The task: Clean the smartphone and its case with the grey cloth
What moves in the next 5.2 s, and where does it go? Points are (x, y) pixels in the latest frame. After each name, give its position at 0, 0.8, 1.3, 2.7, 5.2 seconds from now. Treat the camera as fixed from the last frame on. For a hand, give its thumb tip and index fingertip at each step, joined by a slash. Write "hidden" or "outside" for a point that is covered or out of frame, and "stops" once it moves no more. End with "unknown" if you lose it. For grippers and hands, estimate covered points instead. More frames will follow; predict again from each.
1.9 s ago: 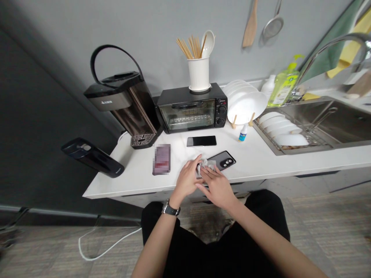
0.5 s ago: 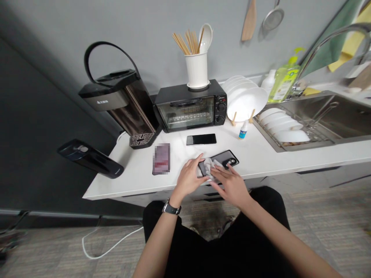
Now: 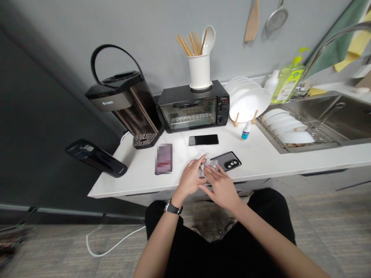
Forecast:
grey cloth: (209, 166) (224, 164) (209, 168) (227, 162) (225, 162)
left hand: (206, 177)/(207, 155) (209, 177)/(206, 154) (205, 176)/(205, 154) (213, 180)/(208, 156) (213, 179)/(207, 156)
right hand: (201, 185)/(202, 172) (223, 175)/(221, 166) (207, 183)/(205, 172) (228, 174)/(226, 164) (229, 175)/(224, 160)

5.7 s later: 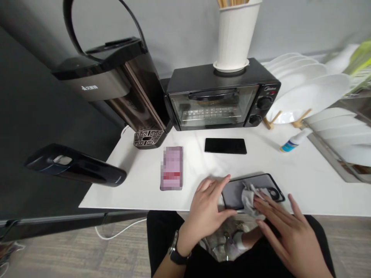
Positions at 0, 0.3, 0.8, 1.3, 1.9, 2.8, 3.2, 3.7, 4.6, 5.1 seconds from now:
grey cloth: (256, 201) (246, 193) (263, 191) (265, 192) (268, 192) (234, 191) (266, 186) (263, 190) (229, 192) (261, 185)
left hand: (235, 213)/(231, 176) (232, 211)/(232, 177) (234, 213)/(234, 178) (234, 213)/(234, 178) (235, 212)/(236, 178) (231, 206)/(236, 178) (238, 211)/(237, 177) (236, 210)/(234, 176) (235, 206)/(236, 177) (239, 207)/(240, 177)
right hand: (258, 221)/(252, 200) (235, 213)/(236, 192) (258, 212)/(257, 192) (266, 212)/(263, 191) (267, 210)/(264, 192) (228, 211)/(229, 192) (260, 203)/(260, 186) (262, 208)/(257, 193) (226, 217)/(227, 194) (244, 204)/(248, 183)

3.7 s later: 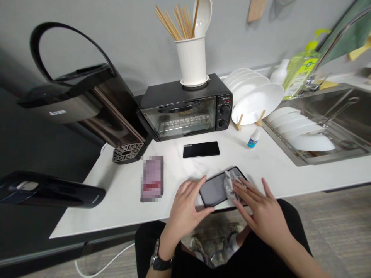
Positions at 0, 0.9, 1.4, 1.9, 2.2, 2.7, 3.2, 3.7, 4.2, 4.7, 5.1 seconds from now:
grey cloth: (234, 185) (205, 193) (231, 181) (235, 179) (210, 194) (207, 190) (208, 190) (220, 182) (213, 190) (225, 180) (222, 181)
left hand: (213, 209)/(207, 177) (211, 205)/(209, 177) (215, 206)/(211, 177) (217, 206)/(212, 178) (215, 207)/(210, 179) (212, 202)/(210, 177) stops
right hand: (234, 202)/(229, 189) (203, 217)/(203, 195) (218, 201)/(221, 182) (223, 198)/(225, 180) (214, 216)/(210, 197) (202, 217)/(202, 194) (205, 213)/(205, 190) (210, 202)/(212, 182) (217, 206)/(214, 186) (223, 196)/(220, 182) (220, 198)/(217, 183)

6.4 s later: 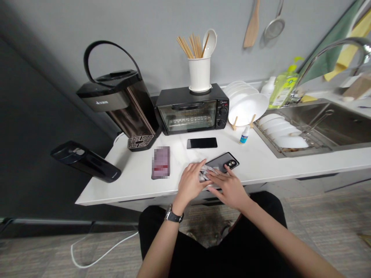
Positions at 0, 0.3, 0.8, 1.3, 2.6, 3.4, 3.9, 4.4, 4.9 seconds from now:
grey cloth: (207, 172) (207, 173) (223, 158) (224, 154) (224, 151) (200, 173) (210, 161) (212, 160) (221, 158)
left hand: (212, 181)/(207, 159) (211, 181)/(208, 160) (208, 179)/(205, 159) (207, 172)/(208, 169) (209, 170)/(210, 170) (202, 174)/(208, 171) (205, 171)/(207, 173) (205, 172)/(207, 173) (209, 170)/(210, 171)
right hand: (213, 179)/(211, 168) (213, 179)/(210, 169) (222, 165)/(218, 161) (229, 160)/(222, 157) (223, 170)/(216, 155) (210, 189)/(198, 171) (211, 184)/(204, 164) (214, 180)/(206, 162) (225, 169)/(219, 151)

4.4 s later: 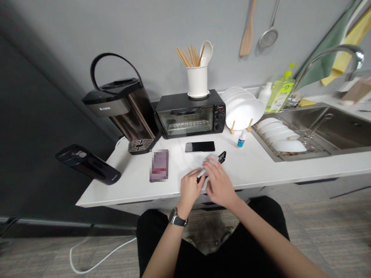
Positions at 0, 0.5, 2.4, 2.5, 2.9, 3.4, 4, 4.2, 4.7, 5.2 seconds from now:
grey cloth: (209, 163) (218, 162) (205, 166) (205, 167) (218, 156) (220, 157) (219, 155) (219, 154) (214, 156) (203, 165)
right hand: (211, 184)/(202, 165) (222, 173)/(216, 154) (191, 193)/(194, 170) (193, 193)/(193, 171) (207, 170)/(210, 158) (215, 165)/(215, 154) (203, 183)/(199, 167) (214, 167)/(214, 153) (211, 168)/(211, 153) (203, 179)/(202, 161)

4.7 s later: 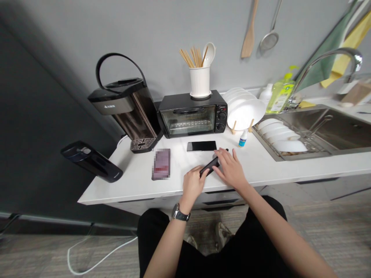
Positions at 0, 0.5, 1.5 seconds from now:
grey cloth: (216, 155) (205, 164) (200, 166)
right hand: (213, 167)/(213, 152) (205, 177)/(204, 160) (197, 193)/(196, 168)

